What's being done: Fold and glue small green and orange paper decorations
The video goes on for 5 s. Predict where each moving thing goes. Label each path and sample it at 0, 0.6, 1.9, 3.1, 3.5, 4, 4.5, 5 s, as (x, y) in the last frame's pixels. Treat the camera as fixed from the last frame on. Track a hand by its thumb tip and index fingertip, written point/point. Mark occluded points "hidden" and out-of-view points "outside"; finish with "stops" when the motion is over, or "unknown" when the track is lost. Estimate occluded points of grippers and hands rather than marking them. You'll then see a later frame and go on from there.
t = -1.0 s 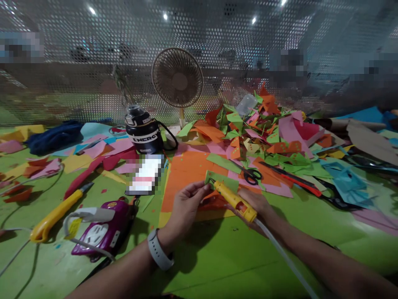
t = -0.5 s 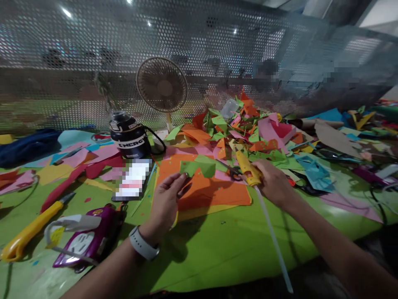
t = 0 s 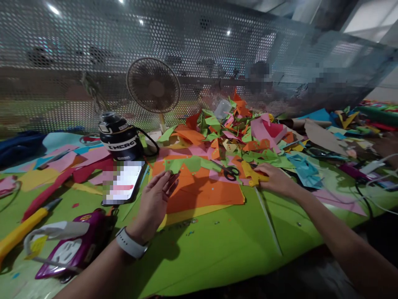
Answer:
small folded green paper decoration: (182, 165) (179, 163) (192, 173) (187, 176) (186, 175) (191, 179) stops
left hand: (170, 174)/(168, 173) (168, 172)/(165, 171) (183, 179)/(180, 179) (188, 183)/(188, 182) (189, 183)/(189, 182) (192, 185)/(189, 184) stops
right hand: (256, 182)/(251, 173) (228, 188)/(224, 169) (209, 168)/(197, 165) (188, 194)/(185, 173) (186, 196)/(185, 173) (197, 179)/(191, 175) stops

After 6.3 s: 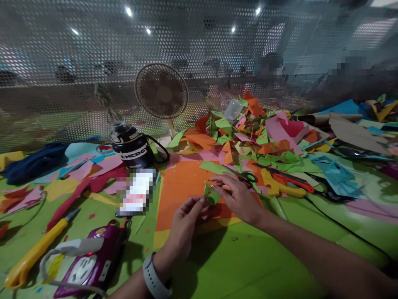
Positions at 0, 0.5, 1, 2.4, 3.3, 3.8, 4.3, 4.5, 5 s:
yellow hot glue gun: (272, 184) (272, 184) (272, 184) (272, 184) (277, 184) (274, 172) (235, 192) (234, 193) (232, 194)
small folded green paper decoration: (211, 194) (211, 196) (212, 201) (204, 183) (206, 183) stops
left hand: (208, 199)/(205, 200) (207, 199)/(200, 189) (208, 198)/(203, 190) (200, 191)/(198, 194) (201, 190)/(200, 194) (201, 189)/(200, 194) (203, 189)/(203, 193) stops
right hand: (214, 186)/(209, 183) (213, 189)/(208, 185) (213, 192)/(206, 186) (291, 199)/(275, 183) (294, 194)/(281, 180) (269, 185)/(269, 193) (236, 209)/(224, 205) (230, 206)/(217, 198) (230, 209)/(218, 207)

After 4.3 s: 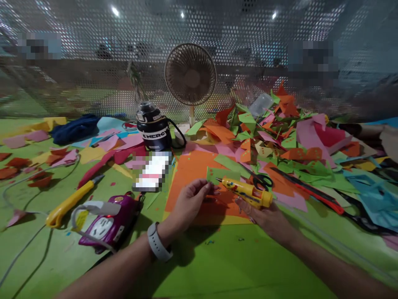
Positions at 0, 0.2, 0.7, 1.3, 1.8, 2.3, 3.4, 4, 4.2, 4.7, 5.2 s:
yellow hot glue gun: (248, 193) (247, 193) (245, 194) (247, 194) (247, 195) (246, 195) (247, 197) (244, 199) (246, 204) (287, 193) (287, 196)
small folded green paper decoration: (220, 175) (222, 176) (223, 177) (224, 177) (224, 178) (223, 177) (224, 178) (222, 179) (218, 173) (205, 163) (200, 162)
left hand: (216, 183)/(215, 187) (217, 185)/(215, 189) (218, 186)/(215, 189) (219, 187)/(214, 189) (218, 186)/(216, 190) (218, 186)/(216, 190) (218, 188)/(216, 191) (217, 190)/(217, 191) (211, 183)/(210, 185) (198, 172)/(196, 174) (194, 171)/(193, 172)
right hand: (247, 210)/(234, 203) (240, 206)/(227, 195) (241, 209)/(228, 204) (236, 205)/(226, 199) (238, 204)/(228, 205) (240, 210)/(229, 211) (241, 208)/(227, 206) (238, 205)/(239, 209) (253, 211)/(247, 206) (289, 204)/(283, 190) (236, 206)/(233, 179)

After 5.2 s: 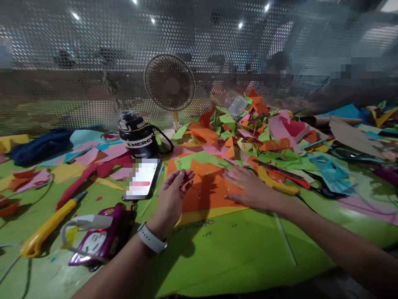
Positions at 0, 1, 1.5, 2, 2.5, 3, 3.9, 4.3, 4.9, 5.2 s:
small folded green paper decoration: (189, 161) (178, 159) (195, 166) (209, 176) (207, 177) (206, 176) (216, 185) stops
left hand: (185, 171)/(184, 172) (174, 168)/(174, 170) (190, 176)/(191, 177) (211, 185)/(209, 187) (211, 185)/(210, 187) (211, 185)/(210, 186) (217, 191)/(215, 195) (216, 190)/(213, 195) (220, 194)/(214, 194) (219, 192)/(214, 194)
right hand: (227, 196)/(222, 174) (201, 198)/(200, 178) (230, 157)/(211, 167) (224, 175)/(211, 167) (214, 192)/(205, 176) (213, 193)/(206, 175) (220, 179)/(214, 174) stops

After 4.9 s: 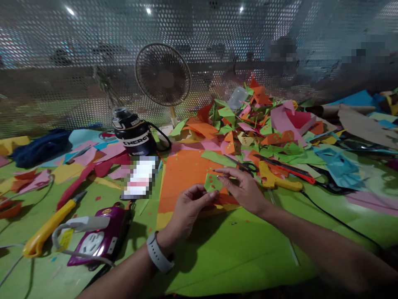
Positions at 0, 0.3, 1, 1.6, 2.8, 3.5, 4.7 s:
small folded green paper decoration: (213, 183) (213, 183) (213, 185) (213, 184) (212, 185) (215, 181) (201, 182)
left hand: (218, 193)/(212, 192) (217, 191)/(212, 193) (216, 191)/(211, 194) (218, 194)/(209, 192) (217, 191)/(211, 195) (208, 183)/(204, 189) (212, 186)/(208, 185)
right hand: (219, 178)/(214, 172) (219, 178)/(213, 172) (219, 180)/(212, 173) (220, 180)/(214, 172) (219, 183)/(212, 176) (222, 176)/(217, 168) (246, 173)/(234, 162)

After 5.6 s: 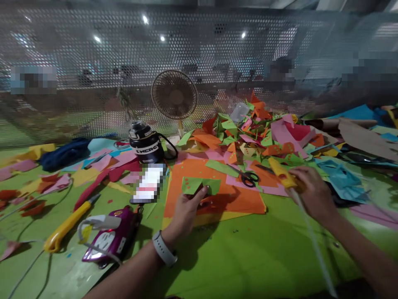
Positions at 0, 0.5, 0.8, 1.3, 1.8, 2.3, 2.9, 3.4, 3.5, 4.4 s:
yellow hot glue gun: (283, 175) (240, 184) (238, 188) (237, 189) (237, 189) (236, 189) (236, 190) (235, 190) (236, 190) (246, 191)
small folded green paper decoration: (201, 185) (199, 184) (199, 185) (199, 185) (199, 185) (200, 186) (199, 187) (200, 187) (200, 187) (190, 179)
left hand: (210, 189)/(208, 189) (210, 187)/(209, 189) (211, 188)/(210, 189) (211, 189)/(210, 188) (212, 190)/(211, 189) (212, 190)/(211, 188) (212, 190)/(212, 190) (213, 190)/(212, 190) (213, 190)/(212, 190) (201, 183)/(199, 183)
right hand: (286, 184)/(284, 175) (238, 198)/(231, 193) (229, 198)/(221, 198) (228, 199)/(222, 194) (228, 198)/(224, 196) (228, 198)/(224, 195) (229, 198)/(225, 200) (228, 197)/(229, 200) (228, 197)/(229, 200) (255, 199)/(249, 192)

